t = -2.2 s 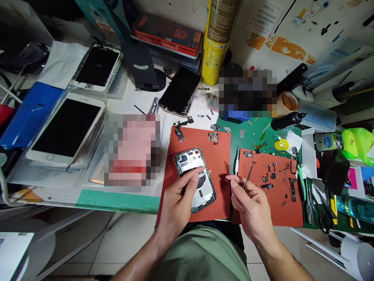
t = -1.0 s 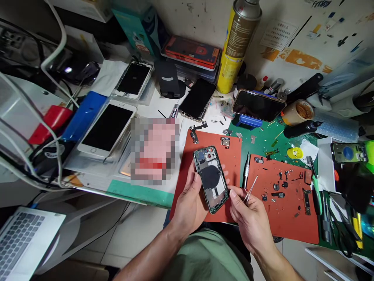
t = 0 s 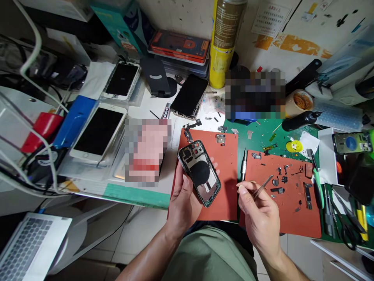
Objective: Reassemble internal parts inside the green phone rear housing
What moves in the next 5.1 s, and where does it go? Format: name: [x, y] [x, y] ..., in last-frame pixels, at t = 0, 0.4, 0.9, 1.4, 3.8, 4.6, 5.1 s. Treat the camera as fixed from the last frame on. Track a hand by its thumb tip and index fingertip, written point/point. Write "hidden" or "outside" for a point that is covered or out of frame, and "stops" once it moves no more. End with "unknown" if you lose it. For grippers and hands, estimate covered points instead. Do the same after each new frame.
green phone rear housing: [200, 173] [221, 167] [231, 169] [223, 166] [195, 206] [190, 208] [184, 200]
metal tweezers: [261, 188] [273, 192] [286, 197] [303, 207] [236, 194] [236, 190] [239, 186]
left hand: [189, 171]/[186, 152] [222, 186]/[226, 164] [227, 182]/[243, 172] [221, 182]/[233, 165] [206, 207]/[191, 174] [203, 202]/[190, 173] unknown
right hand: [243, 188]/[239, 187] [255, 190]/[250, 190] [267, 192]/[260, 192] [288, 200]/[271, 203] [221, 192]/[218, 186] [223, 193]/[221, 185] [232, 186]/[230, 183]

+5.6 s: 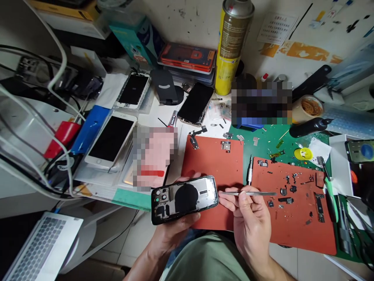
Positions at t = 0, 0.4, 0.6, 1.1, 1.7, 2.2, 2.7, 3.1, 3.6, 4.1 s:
green phone rear housing: [185, 200] [185, 198] [183, 197] [185, 197] [185, 198] [187, 201] [206, 212] [208, 217] [215, 225] [212, 209]
metal tweezers: [247, 194] [250, 195] [250, 196] [249, 197] [248, 197] [248, 197] [247, 213] [240, 216] [240, 216] [228, 189]
left hand: [197, 211]/[185, 179] [193, 211]/[183, 178] [190, 212]/[181, 178] [192, 212]/[182, 178] [198, 214]/[185, 182] [203, 211]/[195, 181] [215, 212]/[206, 178] [216, 211]/[209, 177] [215, 215]/[214, 181] [217, 209]/[210, 174]
right hand: [244, 192]/[240, 192] [242, 193]/[239, 194] [243, 194]/[239, 196] [244, 196]/[239, 197] [240, 196]/[240, 197] [244, 195]/[243, 196] [233, 209]/[229, 203] [228, 208]/[222, 200] [230, 208]/[217, 196] [226, 197]/[213, 197]

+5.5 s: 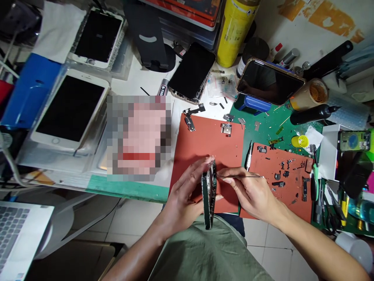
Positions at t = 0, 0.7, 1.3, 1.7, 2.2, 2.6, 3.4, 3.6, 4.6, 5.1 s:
green phone rear housing: [209, 194] [210, 194] [209, 193] [211, 192] [210, 194] [211, 194] [209, 194] [209, 192] [224, 161] [204, 167]
metal tweezers: [238, 176] [234, 180] [234, 177] [224, 186] [233, 166] [236, 158] [237, 157] [238, 160] [263, 152] [296, 164]
left hand: [218, 197]/[213, 162] [216, 193]/[216, 162] [218, 196]/[215, 161] [216, 192]/[216, 161] [218, 195]/[215, 161] [221, 196]/[218, 161] [221, 196]/[217, 160] [217, 193]/[215, 161] [238, 180]/[235, 155] [225, 185]/[221, 168]
right hand: [229, 180]/[222, 181] [226, 183]/[216, 185] [227, 181]/[217, 181] [222, 186]/[217, 190] [224, 172]/[221, 179] [224, 165]/[224, 172] [224, 158]/[225, 167] [229, 161]/[228, 169] [250, 155]/[240, 156] [270, 164]/[265, 158]

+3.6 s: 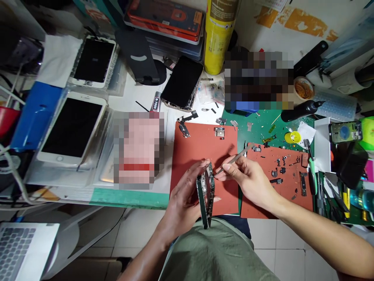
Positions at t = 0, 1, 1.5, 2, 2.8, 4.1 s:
green phone rear housing: [206, 194] [219, 163] [200, 171] [215, 167] [193, 199] [175, 197]
metal tweezers: [231, 161] [255, 151] [285, 160] [281, 172] [273, 184] [254, 192]
left hand: [215, 195]/[209, 164] [233, 181]/[229, 157] [221, 186]/[217, 171] [235, 181]/[235, 169] [214, 202]/[209, 173] [185, 212]/[171, 175]
right hand: [223, 163]/[223, 170] [243, 155]/[234, 157] [262, 162]/[256, 157] [261, 172]/[260, 165] [260, 184]/[257, 180] [241, 192]/[236, 192]

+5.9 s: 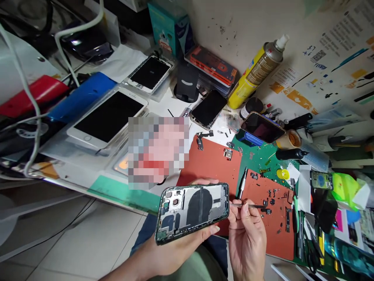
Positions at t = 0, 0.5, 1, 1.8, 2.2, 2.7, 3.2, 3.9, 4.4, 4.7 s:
metal tweezers: [248, 206] [248, 204] [248, 204] [248, 203] [249, 204] [249, 204] [248, 202] [241, 197] stops
left hand: [209, 234]/[209, 184] [211, 230]/[211, 188] [214, 227]/[216, 182] [217, 222]/[238, 206] [218, 220]/[233, 192] [219, 219]/[231, 187] [218, 219]/[220, 184] unknown
right hand: [246, 206]/[245, 203] [245, 203]/[243, 201] [244, 205]/[245, 202] [246, 204]/[246, 201] [246, 205]/[247, 202] [246, 204]/[247, 201] [245, 203]/[246, 200] [239, 199]/[238, 198] stops

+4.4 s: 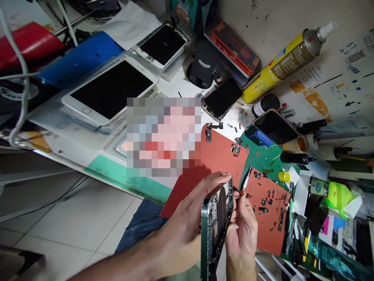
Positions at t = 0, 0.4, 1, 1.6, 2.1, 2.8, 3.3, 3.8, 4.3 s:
green phone rear housing: hidden hidden [198, 187] [200, 189] [206, 191] [222, 209] [222, 218] [229, 234] [234, 239]
metal tweezers: [243, 195] [245, 196] [280, 236] [277, 239] [279, 227] [262, 205] [256, 199] [252, 196] [250, 196]
right hand: [242, 197]/[239, 197] [243, 198]/[242, 196] [267, 228]/[265, 226] [261, 232]/[264, 231] [268, 222]/[266, 221] [260, 204]/[256, 201] [255, 199]/[252, 198] [251, 199]/[248, 198] [248, 199]/[246, 196]

